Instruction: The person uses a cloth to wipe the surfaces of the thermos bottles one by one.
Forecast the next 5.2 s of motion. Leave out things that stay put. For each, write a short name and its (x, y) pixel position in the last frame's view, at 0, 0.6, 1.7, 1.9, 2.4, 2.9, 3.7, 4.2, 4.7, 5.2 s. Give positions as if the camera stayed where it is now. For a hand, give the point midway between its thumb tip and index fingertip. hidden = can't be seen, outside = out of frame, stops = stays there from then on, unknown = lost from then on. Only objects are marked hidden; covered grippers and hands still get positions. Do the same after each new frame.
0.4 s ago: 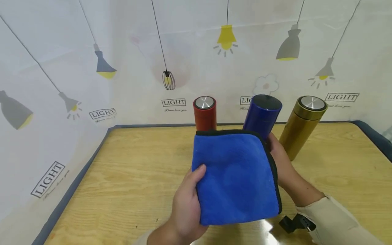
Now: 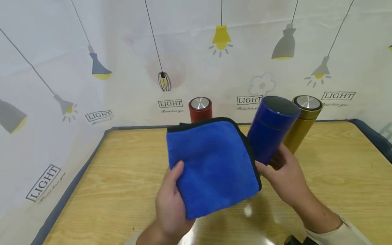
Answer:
blue cloth with black trim: (213, 167) (194, 156) (203, 164) (202, 166) (207, 169) (201, 166) (206, 171) (211, 174) (220, 177) (211, 173)
blue thermos bottle: (268, 138) (264, 153) (240, 180) (238, 180) (240, 180) (236, 182) (240, 176) (242, 173) (249, 170) (243, 173)
left hand: (190, 153) (173, 144) (195, 148) (201, 151) (213, 156) (208, 154) (210, 157) (218, 160) (224, 161) (214, 157)
right hand: (253, 145) (254, 155) (236, 178) (235, 182) (236, 182) (233, 186) (240, 181) (242, 180) (248, 175) (244, 180)

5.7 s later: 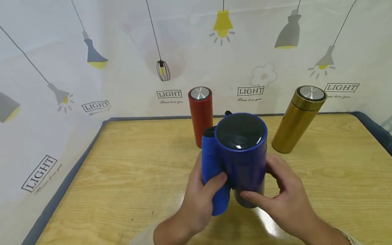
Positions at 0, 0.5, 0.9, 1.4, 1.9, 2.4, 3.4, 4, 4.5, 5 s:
blue cloth with black trim: (213, 167) (211, 164) (210, 164) (216, 167) (210, 165) (210, 166) (215, 167) (223, 167) (220, 168) (215, 167)
blue thermos bottle: (244, 165) (244, 164) (244, 165) (249, 163) (244, 166) (246, 168) (250, 163) (260, 154) (251, 156) (246, 158)
right hand: (244, 174) (244, 173) (243, 174) (246, 171) (242, 175) (244, 175) (244, 173) (252, 163) (247, 163) (246, 165)

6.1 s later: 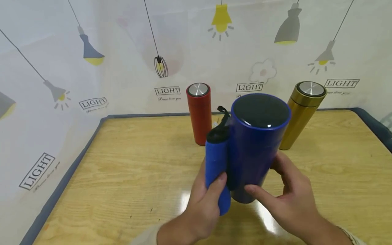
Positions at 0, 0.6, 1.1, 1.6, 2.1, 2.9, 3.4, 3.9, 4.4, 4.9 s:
blue cloth with black trim: (217, 165) (208, 163) (211, 164) (210, 164) (215, 166) (213, 165) (203, 162) (211, 165) (213, 165) (203, 163)
blue thermos bottle: (254, 152) (243, 157) (247, 156) (246, 157) (251, 153) (249, 153) (241, 158) (247, 154) (246, 153) (238, 160)
left hand: (225, 156) (217, 152) (221, 154) (218, 154) (223, 155) (221, 154) (213, 151) (221, 154) (220, 153) (213, 151)

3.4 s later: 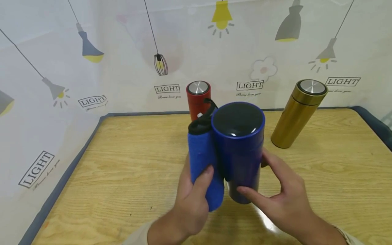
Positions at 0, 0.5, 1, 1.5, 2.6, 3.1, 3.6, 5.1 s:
blue cloth with black trim: (203, 161) (212, 164) (213, 164) (203, 161) (213, 163) (213, 162) (211, 162) (208, 161)
left hand: (213, 150) (221, 152) (221, 152) (213, 150) (223, 152) (224, 153) (224, 153) (220, 151)

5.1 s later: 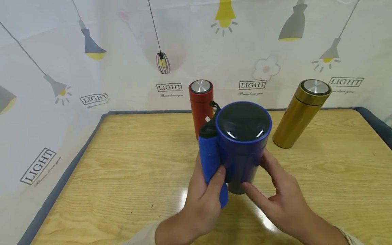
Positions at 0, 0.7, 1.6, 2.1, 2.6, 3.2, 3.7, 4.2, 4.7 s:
blue cloth with black trim: (211, 161) (214, 163) (217, 164) (204, 161) (215, 164) (204, 162) (208, 167) (217, 168) (202, 163)
blue thermos bottle: (241, 154) (248, 151) (255, 150) (242, 159) (253, 152) (243, 158) (245, 159) (254, 151) (241, 159)
left hand: (222, 150) (223, 153) (225, 153) (213, 148) (221, 154) (213, 150) (218, 157) (223, 157) (213, 152)
right hand: (246, 162) (256, 161) (259, 163) (244, 167) (252, 166) (243, 168) (249, 170) (256, 164) (248, 170)

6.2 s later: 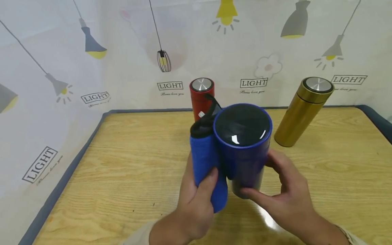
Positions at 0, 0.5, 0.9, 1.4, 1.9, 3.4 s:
blue cloth with black trim: (206, 161) (230, 163) (230, 163) (214, 160) (184, 139) (203, 146)
blue thermos bottle: (245, 157) (270, 145) (268, 141) (250, 149) (230, 160) (232, 168)
left hand: (216, 151) (234, 157) (236, 155) (219, 148) (192, 140) (199, 153)
right hand: (250, 167) (261, 162) (264, 157) (250, 161) (238, 169) (238, 169)

